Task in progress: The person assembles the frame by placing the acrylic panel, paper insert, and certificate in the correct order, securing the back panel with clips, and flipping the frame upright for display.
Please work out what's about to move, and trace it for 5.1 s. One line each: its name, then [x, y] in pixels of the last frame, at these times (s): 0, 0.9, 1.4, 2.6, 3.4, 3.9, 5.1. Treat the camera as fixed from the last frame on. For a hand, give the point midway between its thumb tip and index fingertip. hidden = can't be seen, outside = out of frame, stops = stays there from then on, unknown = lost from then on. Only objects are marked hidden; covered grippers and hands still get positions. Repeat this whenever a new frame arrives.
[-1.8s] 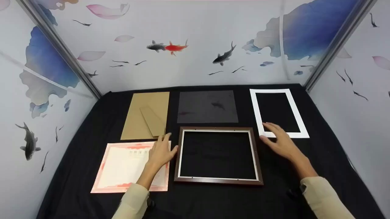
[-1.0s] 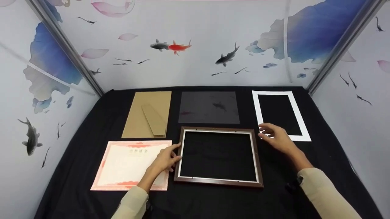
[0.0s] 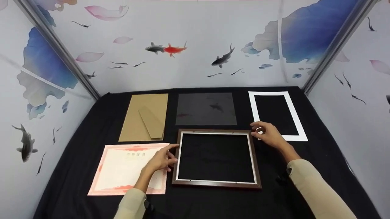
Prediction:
clear acrylic panel: [206, 109] [206, 109] [206, 109] [206, 109] [205, 109] [205, 106] [242, 117]
right hand: [253, 130] [244, 125] [240, 123] [234, 123] [235, 123] [236, 114] [286, 91]

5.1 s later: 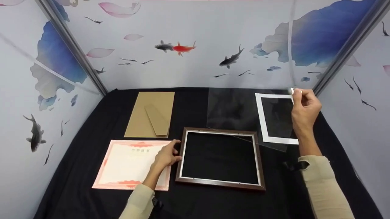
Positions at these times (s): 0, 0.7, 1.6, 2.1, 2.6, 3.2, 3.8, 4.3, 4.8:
clear acrylic panel: [250, 117] [232, 122] [217, 126] [221, 132] [222, 142] [221, 150] [220, 155] stops
left hand: [185, 150] [196, 127] [185, 137] [187, 137] [188, 147] [187, 154] [187, 158] [184, 156] [186, 152]
right hand: [295, 93] [282, 99] [258, 134] [260, 141] [261, 150] [259, 158] [258, 163] [261, 164] [259, 159]

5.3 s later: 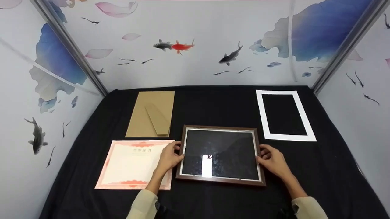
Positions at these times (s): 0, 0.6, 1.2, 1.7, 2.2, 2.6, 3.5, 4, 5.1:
white paper mat insert: [285, 114] [285, 114] [285, 114] [285, 114] [285, 114] [285, 114] [286, 113] [284, 111] [273, 115]
right hand: [260, 152] [255, 142] [253, 138] [256, 141] [266, 138] [279, 136] [269, 134] [275, 135] [288, 149]

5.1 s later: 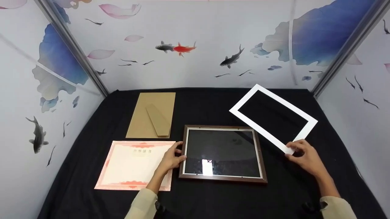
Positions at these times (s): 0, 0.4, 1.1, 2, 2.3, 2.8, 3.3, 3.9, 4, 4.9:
brown wooden picture frame: [222, 153] [222, 153] [222, 153] [222, 153] [222, 153] [222, 153] [222, 142] [221, 139] stops
clear acrylic panel: [222, 153] [222, 153] [222, 153] [222, 153] [222, 153] [222, 152] [222, 141] [221, 139] stops
white paper mat insert: [274, 118] [265, 117] [230, 126] [222, 144] [223, 141] [227, 139] [227, 135] [224, 137] [224, 136] [221, 137]
left hand: [187, 150] [186, 149] [186, 149] [186, 151] [186, 151] [188, 150] [189, 140] [188, 138] [188, 139] [187, 144]
right hand: [288, 151] [283, 151] [261, 157] [257, 168] [258, 165] [262, 166] [262, 162] [258, 161] [258, 161] [254, 158]

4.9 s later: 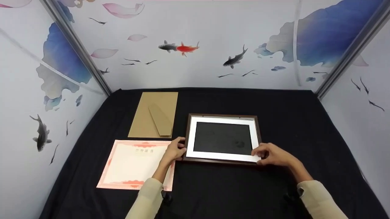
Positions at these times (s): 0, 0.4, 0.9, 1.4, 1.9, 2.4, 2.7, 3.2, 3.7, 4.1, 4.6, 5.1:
left hand: [189, 144] [189, 145] [190, 145] [191, 147] [190, 148] [189, 148] [189, 148] [187, 147] [178, 144] [158, 144] [138, 150] [119, 152]
right hand: [256, 160] [256, 158] [259, 153] [262, 151] stops

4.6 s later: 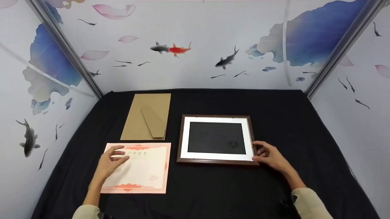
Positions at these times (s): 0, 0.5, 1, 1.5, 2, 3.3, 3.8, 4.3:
red-bordered certificate: [131, 167] [131, 167] [131, 167] [131, 167] [132, 167] [134, 168] [133, 167] [135, 147]
left hand: [131, 152] [112, 155] [111, 163] [109, 167] [108, 168] [107, 163] [103, 161] [101, 147]

